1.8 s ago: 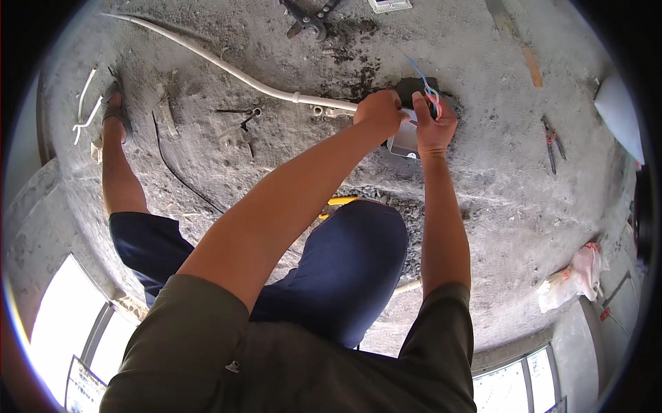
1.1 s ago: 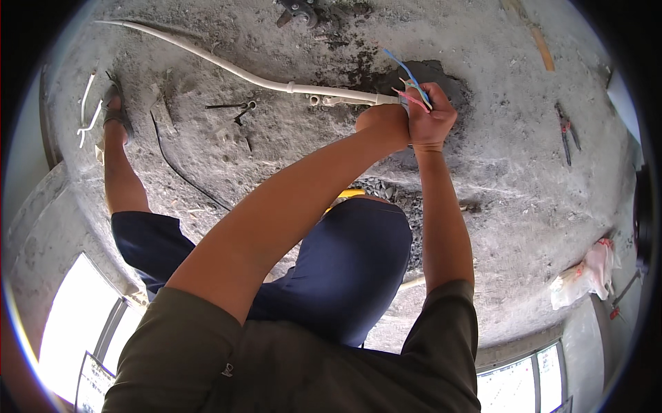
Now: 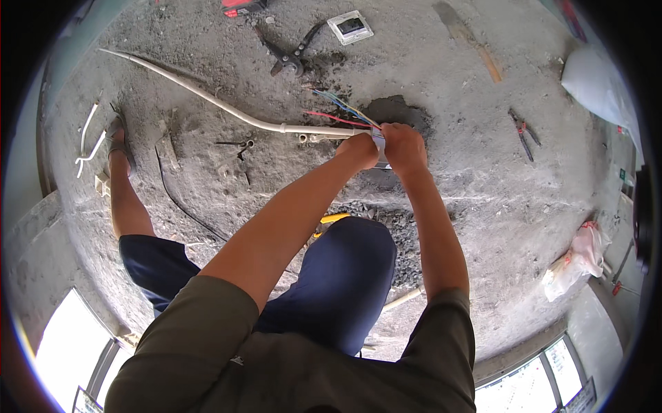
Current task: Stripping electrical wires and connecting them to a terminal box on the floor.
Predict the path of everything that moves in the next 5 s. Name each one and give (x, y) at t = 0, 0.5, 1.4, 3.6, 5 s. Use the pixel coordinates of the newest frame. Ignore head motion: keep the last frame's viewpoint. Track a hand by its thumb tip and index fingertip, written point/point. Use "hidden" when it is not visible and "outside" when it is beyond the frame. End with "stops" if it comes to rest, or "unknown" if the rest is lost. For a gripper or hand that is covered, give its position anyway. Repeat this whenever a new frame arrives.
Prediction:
bunch of red, blue and yellow wires: (350, 114) (364, 120) stops
left hand: (373, 154)/(365, 152) (373, 159)/(369, 154) (368, 162)/(362, 161) (109, 192)/(120, 184) (196, 159)/(207, 157)
right hand: (389, 133)/(388, 131) (408, 148)/(414, 157) (413, 149)/(413, 148) (284, 189)/(290, 184) (313, 238)/(317, 240)

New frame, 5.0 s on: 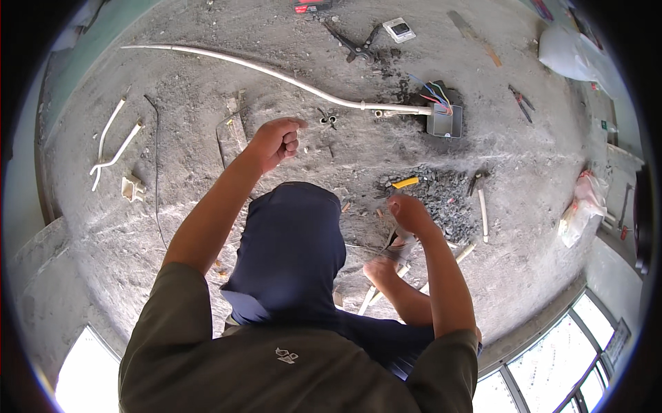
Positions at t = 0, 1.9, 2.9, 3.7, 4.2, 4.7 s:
bunch of short black, white and blue wire pieces: hidden hidden hidden hidden (375, 132) (295, 105)
right hand: (394, 203)/(394, 207) (446, 97)/(444, 97) (438, 97)/(434, 91) (452, 106)/(453, 103) (461, 119)/(461, 114) (397, 178)/(397, 173)

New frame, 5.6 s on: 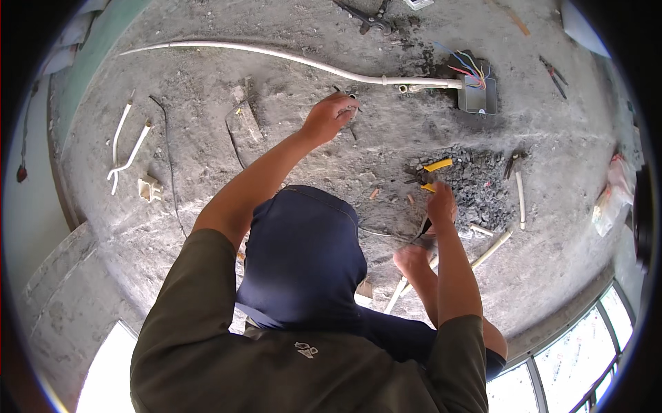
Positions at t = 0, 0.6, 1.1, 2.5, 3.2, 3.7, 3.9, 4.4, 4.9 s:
yellow-handled wire strippers: (430, 174) (429, 176) (363, 148) (353, 129) (356, 117) (356, 108) (356, 108) (417, 114) (353, 130)
bunch of short black, white and blue wire pieces: (353, 104) (363, 94) (352, 87) (344, 102) (340, 103) (346, 102) (344, 104) (330, 111) (332, 112)
left hand: (352, 113)/(357, 104) (363, 92)/(365, 93) (363, 89)/(358, 90) (354, 103)/(349, 109) (344, 83)/(345, 94) (345, 89)/(344, 102) (343, 93)/(344, 107) (330, 92)/(330, 105) (331, 93)/(331, 104)
right hand: (431, 195)/(434, 186) (432, 180)/(436, 169) (365, 152)/(363, 135) (337, 132)/(338, 129) (343, 126)/(337, 119) (340, 120)/(347, 120) (344, 123)/(348, 121) (408, 119)/(410, 112) (346, 139)/(349, 133)

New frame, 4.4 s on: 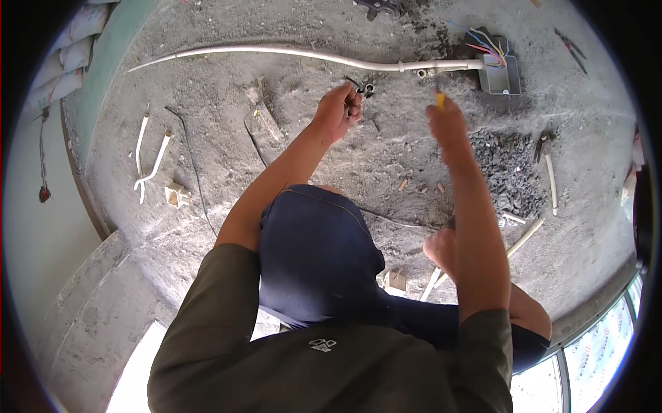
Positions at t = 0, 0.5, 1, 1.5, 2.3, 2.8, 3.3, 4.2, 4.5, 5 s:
yellow-handled wire strippers: (440, 99) (376, 121) (378, 113) (378, 95) (388, 102) (380, 116) (375, 106) (381, 107) (377, 110) (379, 113)
bunch of short black, white and blue wire pieces: (350, 102) (352, 103) (357, 100) (365, 87) (352, 103) (349, 90) (356, 105) (360, 104) (358, 110) (361, 111)
left hand: (347, 83)/(349, 96) (348, 83)/(349, 95) (356, 81)/(356, 93) (372, 86)/(372, 100) (351, 88)/(355, 101) (361, 88)/(357, 97) (365, 98)/(363, 102) (370, 97)/(368, 101) (368, 100)/(363, 102) (369, 99)/(370, 102)
right hand: (431, 104)/(433, 97) (370, 130)/(372, 123) (377, 124)/(375, 119) (371, 107)/(372, 111) (387, 114)/(386, 108) (377, 127)/(389, 113) (376, 121)/(389, 105) (377, 117)/(381, 111) (383, 120)/(388, 107) (383, 124)/(385, 118)

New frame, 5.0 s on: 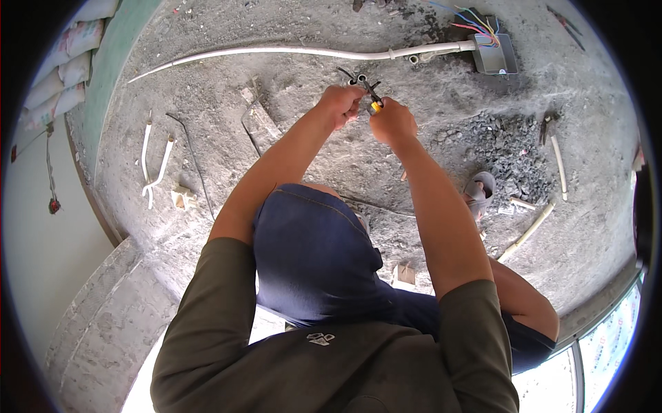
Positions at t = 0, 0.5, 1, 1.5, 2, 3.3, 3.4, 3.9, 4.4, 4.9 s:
yellow-handled wire strippers: (375, 104) (377, 107) (376, 109) (386, 178) (425, 185) (405, 27) (405, 44) (396, 70) (374, 68) (366, 74)
bunch of short black, white and blue wire pieces: (357, 103) (361, 103) (355, 81) (355, 82) (357, 82) (310, 116) (325, 103) (366, 73) (359, 73) (359, 74)
left hand: (364, 91)/(365, 94) (370, 88)/(368, 97) (369, 82)/(370, 88) (369, 79)/(373, 89) (363, 96)/(359, 89) (316, 113)/(318, 108) (328, 102)/(329, 96) (361, 77)/(357, 75) (354, 77)/(350, 76) (353, 80)/(350, 78)
right hand: (380, 115)/(383, 109) (371, 116)/(369, 115) (369, 116)/(370, 119) (384, 186)/(383, 170) (441, 200)/(435, 190) (405, 42)/(393, 36) (403, 56)/(387, 43) (401, 79)/(383, 56) (388, 70)/(358, 55) (374, 68)/(345, 60)

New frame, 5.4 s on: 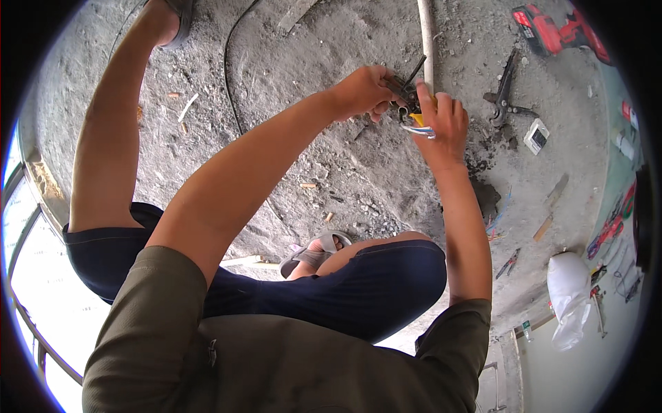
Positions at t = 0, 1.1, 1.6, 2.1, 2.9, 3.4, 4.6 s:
yellow-handled wire strippers: (416, 114) (424, 107) (419, 116) (424, 123) (428, 130) (427, 134) (437, 137)
bunch of short black, white and blue wire pieces: (410, 104) (413, 105) (414, 109) (419, 115) (420, 115) (424, 117) (429, 121)
left hand: (397, 96)/(399, 88) (403, 97)/(409, 94) (410, 101)/(407, 103) (428, 114)/(408, 113) (431, 117)/(409, 114) (434, 124)/(413, 118) (444, 130)/(420, 127)
right hand: (426, 112)/(421, 84) (429, 110)/(423, 74) (422, 125)/(426, 94) (413, 136)/(411, 119) (417, 136)/(419, 117) (417, 141)/(416, 131) (426, 140)/(427, 121)

